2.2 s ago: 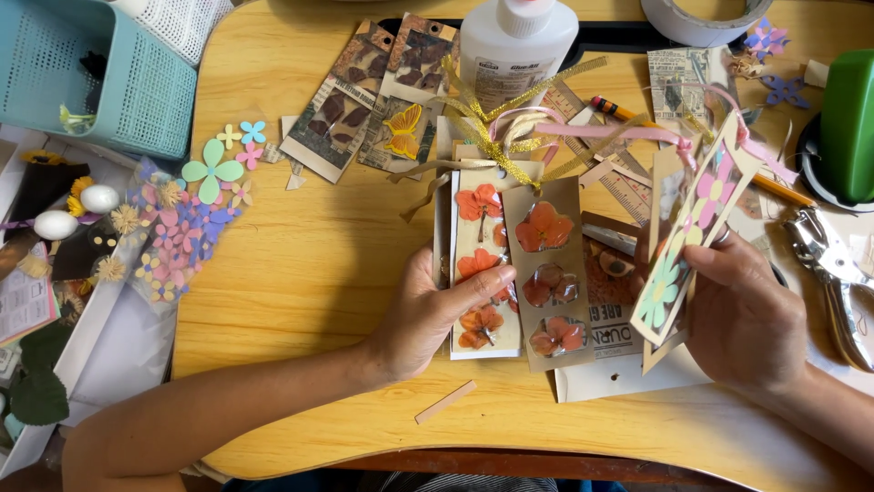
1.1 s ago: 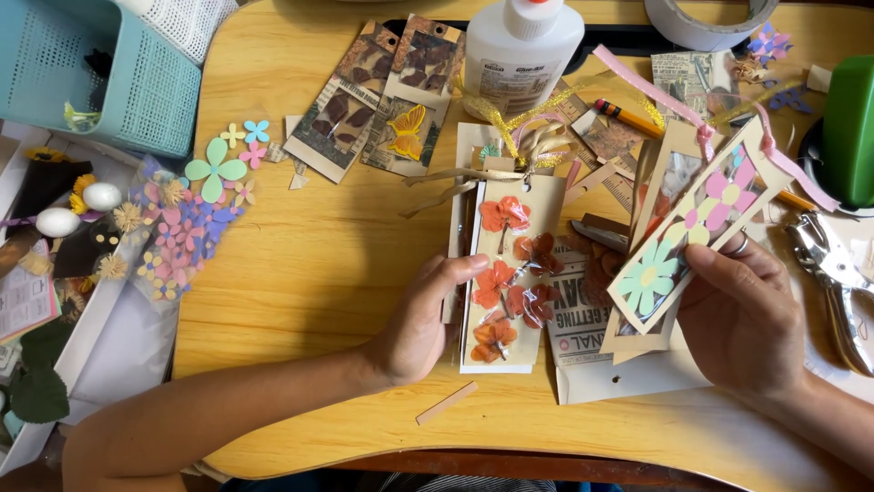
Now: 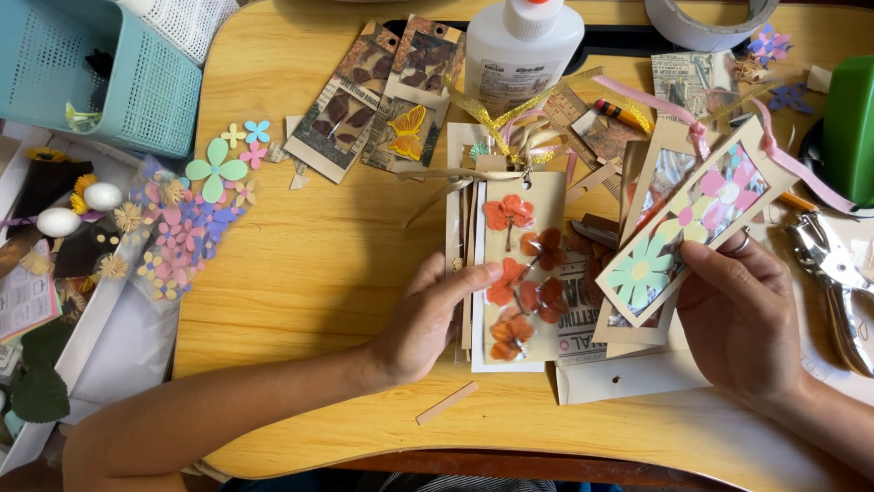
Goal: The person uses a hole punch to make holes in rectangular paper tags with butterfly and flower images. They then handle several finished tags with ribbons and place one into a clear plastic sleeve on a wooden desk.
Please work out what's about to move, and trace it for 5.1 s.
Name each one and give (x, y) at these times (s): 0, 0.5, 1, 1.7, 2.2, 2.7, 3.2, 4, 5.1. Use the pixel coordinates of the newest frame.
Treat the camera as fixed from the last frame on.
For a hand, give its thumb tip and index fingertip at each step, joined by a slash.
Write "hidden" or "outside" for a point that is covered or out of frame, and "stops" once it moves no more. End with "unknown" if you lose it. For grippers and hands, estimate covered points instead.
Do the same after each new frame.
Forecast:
bunch of ribboned tags with pastel flower tag on top: (690, 225) (693, 226) (688, 229) (624, 272) (706, 218) (729, 211) (729, 211) (727, 211) (695, 224)
stack of kraft pressed-flower tags with gold ribbons: (512, 267) (518, 263) (518, 263) (492, 266) (470, 232) (463, 226) (462, 226) (461, 230) (474, 234)
white-framed tag with orange flowers: hidden (483, 281) (483, 280) (509, 289) (533, 270) (534, 266) (536, 262) (538, 264) (546, 268)
left hand: (484, 272)/(483, 279) (510, 281)/(513, 262) (512, 279)/(515, 270) (521, 300)/(483, 303) (492, 271)/(503, 251) (495, 266)/(499, 246) (498, 268)/(500, 244) (501, 270)/(481, 274) (505, 279)/(504, 256)
right hand: (693, 251)/(702, 270) (701, 250)/(710, 252) (696, 250)/(708, 254) (626, 303)/(614, 278) (705, 253)/(700, 226) (737, 240)/(727, 181) (738, 238)/(728, 183) (733, 240)/(724, 183) (701, 257)/(709, 197)

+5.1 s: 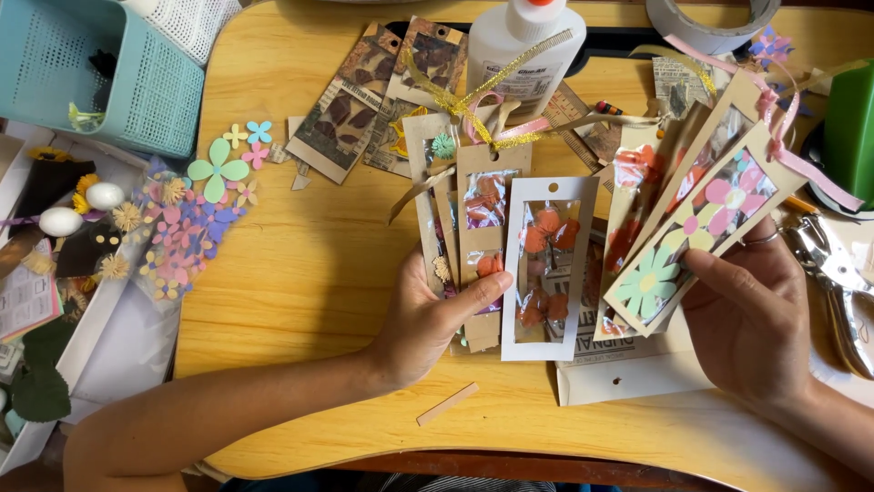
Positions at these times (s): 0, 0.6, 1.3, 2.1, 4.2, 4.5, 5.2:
bunch of ribboned tags with pastel flower tag on top: (696, 225) (638, 279) (720, 216) (569, 338) (76, 258) (80, 270) (80, 270)
stack of kraft pressed-flower tags with gold ribbons: (475, 235) (502, 279) (505, 261) (501, 303) hidden hidden hidden
white-framed tag with orange flowers: (548, 269) (587, 274) (628, 278) hidden (798, 199) (721, 304) (757, 262)
teddy bear printed paper: (621, 348) (621, 348) (621, 348) (621, 348) (621, 348) (621, 348) (652, 366)
clear plastic ruler: (623, 180) (623, 180) (623, 180) (623, 180) (623, 180) (623, 180) (683, 301)
black-handled scissors: (739, 276) (739, 276) (739, 276) (739, 276) (739, 276) (739, 276) (807, 280)
left hand: (507, 280)/(505, 257) (524, 321)/(513, 292) (496, 287)/(507, 265) (554, 384)/(559, 347) (101, 290)/(77, 228) (561, 318)/(562, 232) (532, 283)/(513, 300)
right hand: (702, 259)/(710, 199) (631, 326)/(639, 270) (715, 256)/(736, 209) (689, 350)/(677, 283) (803, 233)/outside (787, 288)/(826, 199) (802, 261)/(803, 237)

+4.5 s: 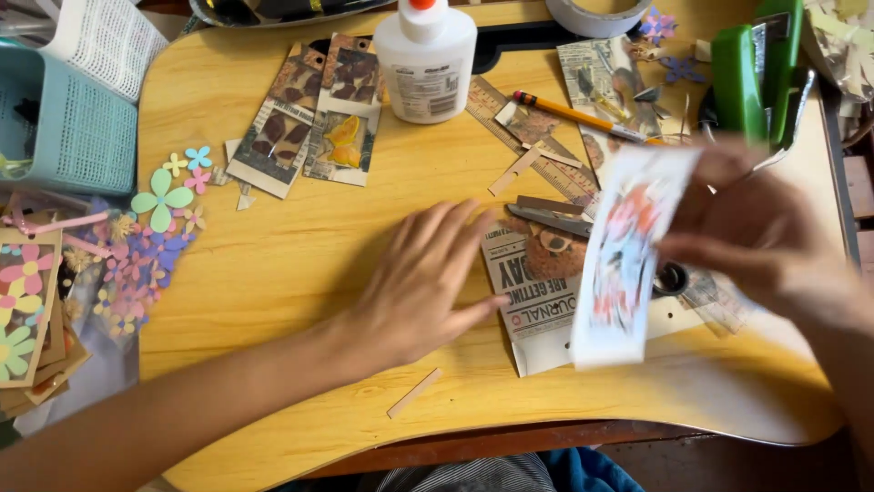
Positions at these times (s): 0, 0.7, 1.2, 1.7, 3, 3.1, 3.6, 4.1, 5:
white-framed tag with orange flowers: (628, 256) (675, 218) (634, 408) (575, 415) (680, 297) (686, 290) (530, 354) (499, 360) (484, 350)
teddy bear printed paper: (567, 280) (549, 308) (486, 311) (486, 299) (347, 310) (369, 290) (466, 245) (461, 220) (461, 220)
clear plastic ruler: (563, 171) (572, 248) (537, 263) (520, 243) (602, 186) stops
black-handled scissors: (574, 228) (712, 226) (668, 194) (668, 194) (668, 194) (668, 194) (668, 194) (668, 194) hidden
left hand: (502, 293)/(491, 214) (467, 264)/(452, 282) (414, 218)/(417, 229) (425, 296)/(434, 242) (377, 159)/(415, 152) (429, 160)/(466, 160) (477, 283)/(475, 270) (429, 329)/(450, 269) (407, 306)/(413, 301)
right hand: (677, 232)/(693, 149) (711, 211)/(709, 190) (634, 385)/(619, 409) (591, 395)/(574, 394) unknown

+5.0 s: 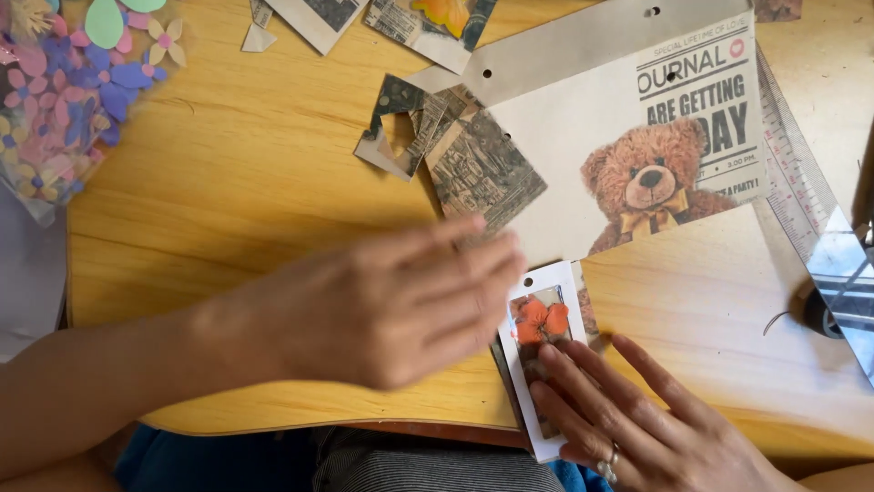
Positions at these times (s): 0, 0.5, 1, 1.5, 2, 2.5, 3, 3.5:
white-framed tag with orange flowers: (549, 358) (546, 354) (524, 359) (520, 366) (519, 371) (523, 368) (522, 372) (526, 380)
teddy bear printed paper: (594, 171) (581, 177) (591, 178) (568, 175) stops
left hand: (486, 295)/(499, 292) (488, 354)/(498, 312) (486, 338)/(479, 315) (478, 345)/(469, 320) (476, 340)/(460, 320) (523, 399)/(473, 329) (527, 379)/(473, 326) (448, 280)/(438, 239)
right hand: (581, 446)/(540, 386) (602, 464)/(562, 437) (600, 478)/(559, 447) (622, 468)/(572, 443) (617, 459)/(567, 443) (598, 453)/(553, 445) (599, 446)/(552, 448) (587, 440)/(538, 428)

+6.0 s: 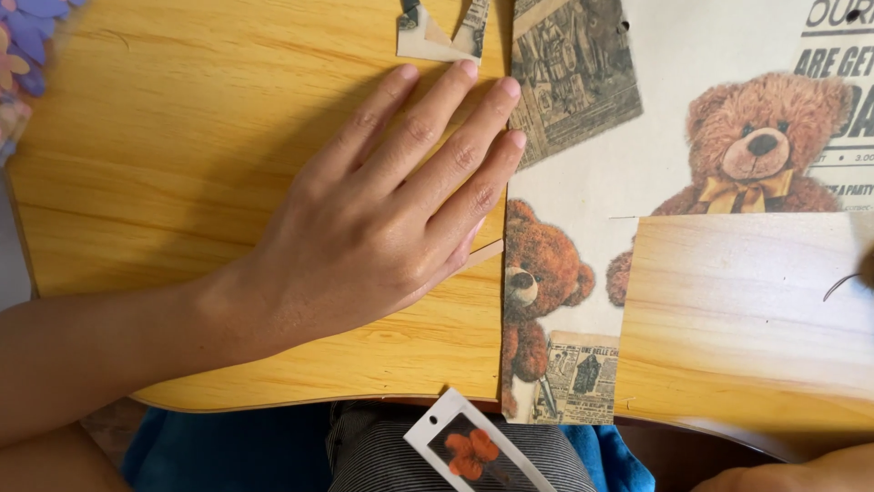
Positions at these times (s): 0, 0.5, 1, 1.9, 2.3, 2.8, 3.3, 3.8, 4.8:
white-framed tag with orange flowers: (478, 455) (478, 455) (534, 355) (555, 359) hidden hidden hidden hidden hidden
left hand: (488, 201)/(507, 141) (485, 202)/(510, 143) (492, 202)/(514, 147) (484, 207)/(506, 151) (500, 403)/(499, 352) (490, 364)/(503, 318) (493, 365)/(506, 321) (497, 264)/(533, 149) (491, 237)/(534, 137)

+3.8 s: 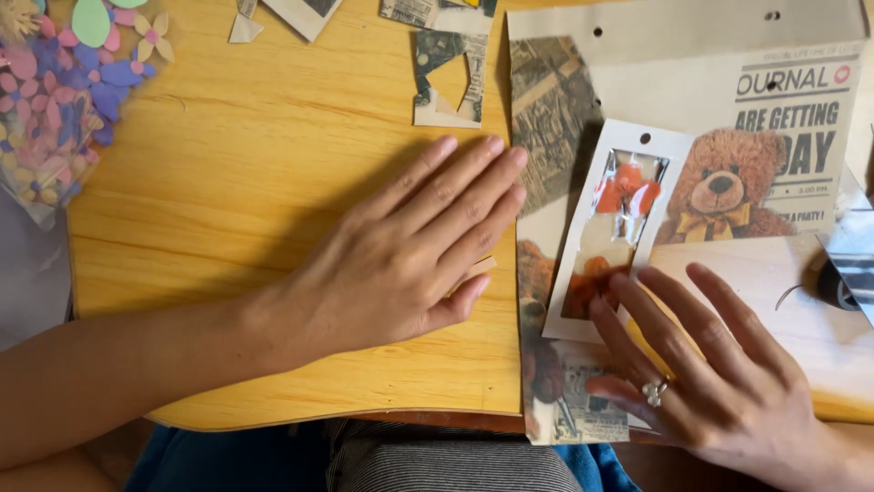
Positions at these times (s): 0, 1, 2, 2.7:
white-framed tag with orange flowers: (616, 232) (593, 211) (597, 222) (618, 209)
left hand: (498, 277)/(521, 181) (491, 254)/(521, 172) (489, 255)/(540, 186) (491, 273)/(545, 193)
right hand: (580, 386)/(597, 303) (580, 358)/(580, 276) (608, 295)/(622, 201) (620, 279)/(635, 188)

